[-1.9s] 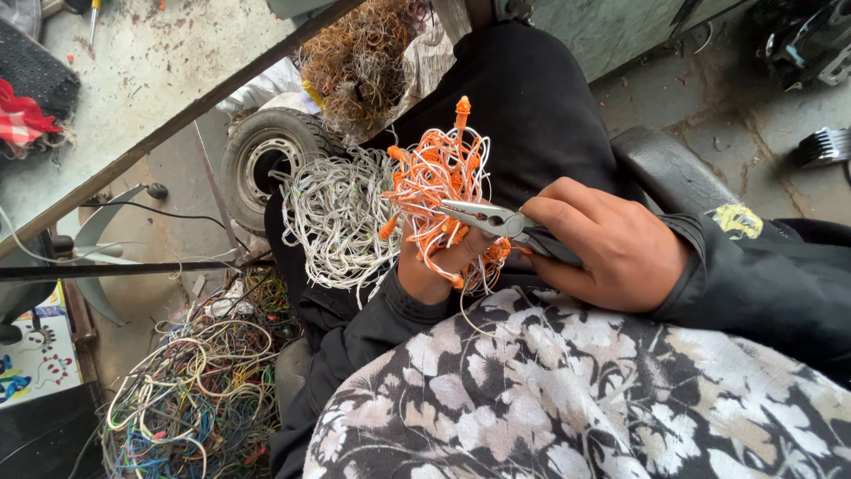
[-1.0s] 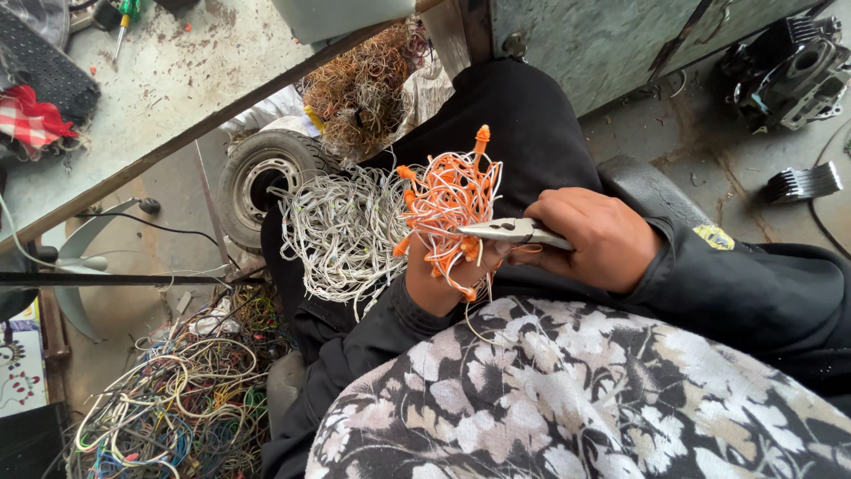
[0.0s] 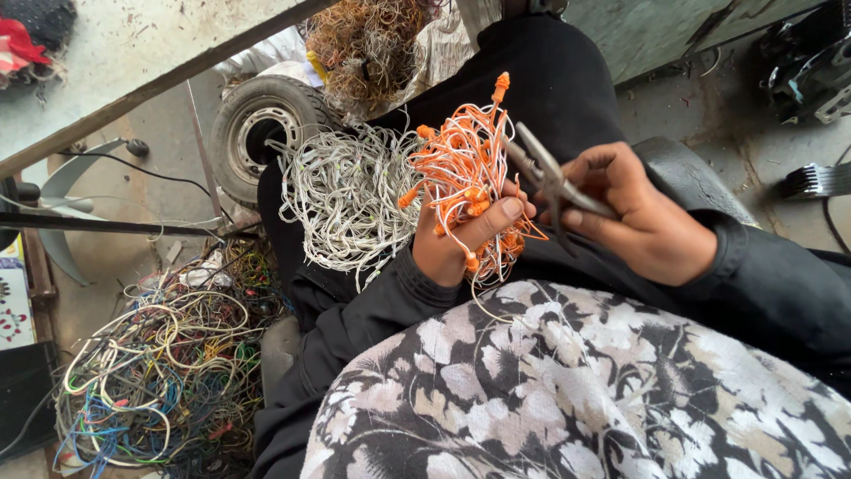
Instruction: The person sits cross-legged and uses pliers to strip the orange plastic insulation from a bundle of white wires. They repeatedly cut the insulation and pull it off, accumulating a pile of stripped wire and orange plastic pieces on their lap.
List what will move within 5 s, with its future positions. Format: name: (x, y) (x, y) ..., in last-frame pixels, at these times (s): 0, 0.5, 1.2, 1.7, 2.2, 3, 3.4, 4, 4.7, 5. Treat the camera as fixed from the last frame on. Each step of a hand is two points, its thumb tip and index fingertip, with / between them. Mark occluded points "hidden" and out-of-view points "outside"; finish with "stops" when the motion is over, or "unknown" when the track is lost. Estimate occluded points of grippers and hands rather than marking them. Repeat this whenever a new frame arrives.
orange and white wire bundle: (468, 180) (477, 181) (501, 182) (507, 183) (512, 184) (512, 192) (517, 191) (510, 196) (512, 202) (502, 201)
left hand: (512, 205)/(511, 188) (520, 215)/(519, 197) (539, 227)/(539, 206) (542, 231)/(545, 217) (539, 237)/(544, 216) (540, 238)/(545, 226) (543, 248)/(543, 228) (539, 264)/(546, 239) (532, 262)/(540, 233) (529, 258)/(535, 228)
right hand: (573, 218)/(573, 176) (572, 197)/(564, 178) (559, 226)/(558, 205) (576, 221)/(578, 208) (602, 208)/(593, 212) (576, 235)/(571, 217) (587, 238)/(580, 218) (588, 250)/(578, 224) (574, 235)/(560, 225) (576, 238)/(558, 229)

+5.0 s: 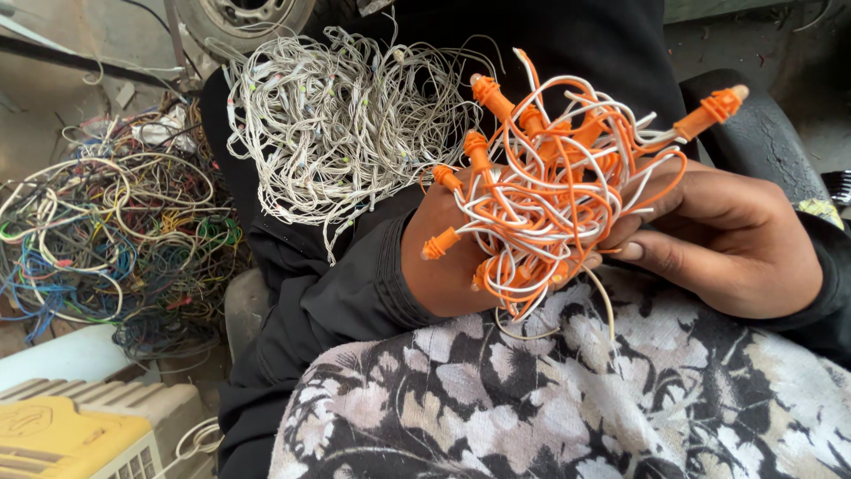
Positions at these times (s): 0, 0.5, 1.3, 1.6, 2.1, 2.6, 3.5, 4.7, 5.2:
orange and white wire bundle: (558, 190) (545, 190) (539, 193) (538, 193) (541, 181) (546, 181) (530, 159) (418, 143) (457, 152)
metal needle-nose pliers: hidden hidden hidden hidden hidden hidden hidden (614, 61) (607, 145)
left hand: (578, 279)/(595, 238) (581, 277)/(598, 229) (579, 273)/(594, 221) (573, 273)/(586, 218) (567, 271)/(578, 223) (565, 269)/(574, 214) (556, 243)/(563, 203) (442, 153)/(456, 89) (484, 187)/(513, 122)
right hand: (633, 249)/(614, 232) (639, 250)/(611, 232) (624, 255)/(600, 235) (621, 251)/(601, 230) (629, 237)/(612, 223) (623, 254)/(607, 226) (618, 216)/(603, 201) (648, 105)/(633, 58) (578, 184)/(565, 145)

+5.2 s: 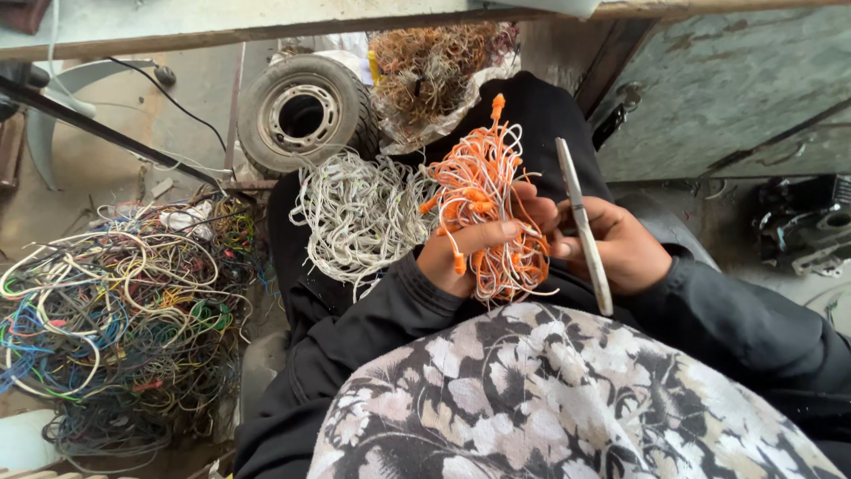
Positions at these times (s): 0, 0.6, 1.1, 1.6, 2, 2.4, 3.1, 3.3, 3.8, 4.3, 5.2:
orange and white wire bundle: (488, 206) (496, 203) (521, 212) (468, 187) (463, 189) (493, 194) (509, 198) (500, 200) (491, 212) (481, 189) (477, 182)
metal needle-nose pliers: (582, 224) (645, 204) (612, 218) (565, 242) (558, 250) (560, 245) (557, 240) (544, 237) (521, 231) (517, 214) (519, 199)
left hand: (506, 229)/(526, 191) (528, 216)/(530, 205) (549, 245)/(554, 235) (502, 191)/(503, 184) (499, 188)/(501, 185) (533, 217)/(534, 217) (538, 237)/(546, 224) (530, 240)/(541, 220) (512, 228)/(522, 197) (505, 196)/(511, 185) (497, 187)/(499, 183)
right hand: (564, 248)/(553, 222) (601, 222)/(605, 202) (584, 234)/(591, 217) (556, 264)/(557, 255) (556, 271)/(566, 246) (554, 263)/(572, 239) (545, 285)/(554, 228) (540, 280)/(539, 226) (539, 260)/(516, 226) (521, 261)/(510, 220) (525, 220)/(506, 203)

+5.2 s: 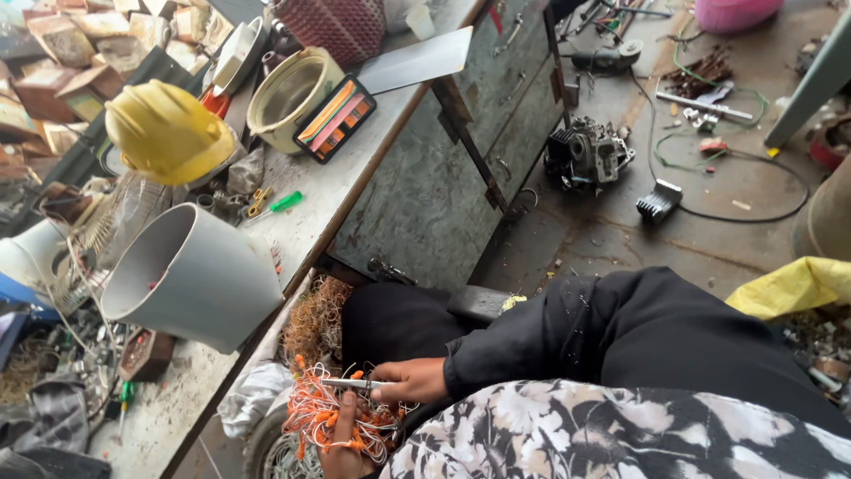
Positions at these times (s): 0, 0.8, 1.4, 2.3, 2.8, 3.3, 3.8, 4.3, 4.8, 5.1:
orange and white wire bundle: (335, 408) (321, 393) (316, 403) (324, 418) (339, 413) (338, 407) (330, 410) (333, 413) (336, 414) (344, 406)
metal needle-nose pliers: (366, 385) (375, 367) (378, 376) (375, 371) (375, 368) (376, 366) (384, 366) (379, 367) (380, 374) (378, 365)
left hand: (348, 396)/(350, 389) (364, 395)/(365, 394) (349, 397)/(352, 394) (316, 403)/(345, 390) (331, 395)/(354, 384) (355, 394)/(357, 383) (351, 400)/(352, 386) (323, 400)/(347, 386) (322, 396)/(343, 399) (356, 393)/(361, 385)
right hand: (374, 396)/(371, 390) (391, 393)/(387, 363) (393, 388)/(389, 377) (394, 387)/(391, 369) (396, 387)/(388, 365) (404, 381)/(388, 364) (412, 382)/(391, 369) (405, 382)/(397, 367) stops

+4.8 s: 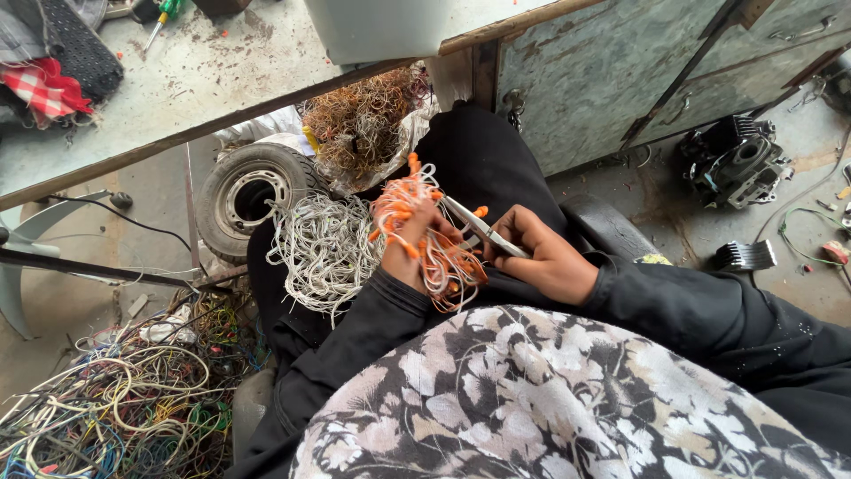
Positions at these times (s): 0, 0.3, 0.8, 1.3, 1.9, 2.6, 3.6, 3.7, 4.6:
orange and white wire bundle: (423, 230) (435, 230) (437, 227) (434, 224) stops
metal needle-nose pliers: (485, 232) (491, 222) (492, 224) (490, 225) (497, 228) (497, 227) (504, 241) (504, 240) (492, 237)
left hand: (424, 203)/(438, 222) (461, 230)/(463, 226) (465, 234)/(466, 223) (471, 236)/(470, 225) (468, 237)/(473, 227) (469, 234)/(469, 225) (478, 239)/(477, 234) (478, 238)/(477, 234) (466, 228)/(469, 230)
right hand: (501, 262)/(505, 244) (502, 257)/(507, 238) (506, 257)/(500, 237) (501, 258)/(506, 242) (509, 261)/(506, 241) (510, 258)/(502, 241) (491, 262)/(503, 277) (491, 261)/(503, 276) (503, 250)/(481, 245)

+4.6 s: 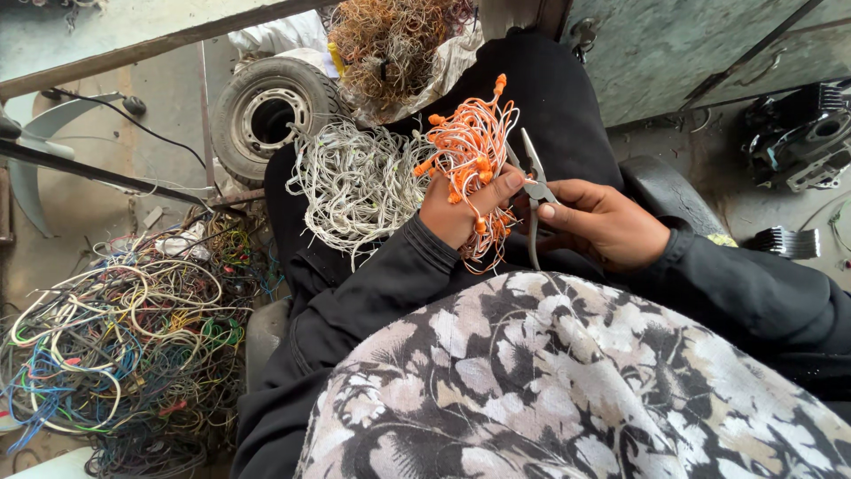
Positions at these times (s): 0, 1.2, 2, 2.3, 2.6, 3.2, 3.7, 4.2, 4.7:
orange and white wire bundle: (475, 166) (457, 173) (493, 188) (499, 195) (480, 180) (467, 173) (456, 170) (489, 185) (489, 190)
metal needle-nose pliers: (537, 192) (544, 184) (597, 156) (580, 166) (597, 156) (556, 190) (583, 165) (564, 204) (576, 196)
left hand: (515, 178)/(516, 181) (465, 146)/(489, 138) (516, 209)/(529, 210) (523, 217)/(530, 220) (504, 186)/(514, 189) (493, 179)/(500, 160) (483, 181)/(488, 162) (531, 223)/(533, 202) (521, 216)/(528, 202)
right hand: (549, 208)/(522, 200) (558, 204)/(527, 191) (559, 187)/(556, 153) (549, 201)/(545, 173) (558, 191)/(552, 164) (533, 221)/(532, 205) (547, 203)/(546, 180) (544, 223)/(540, 201) (546, 214)/(547, 196)

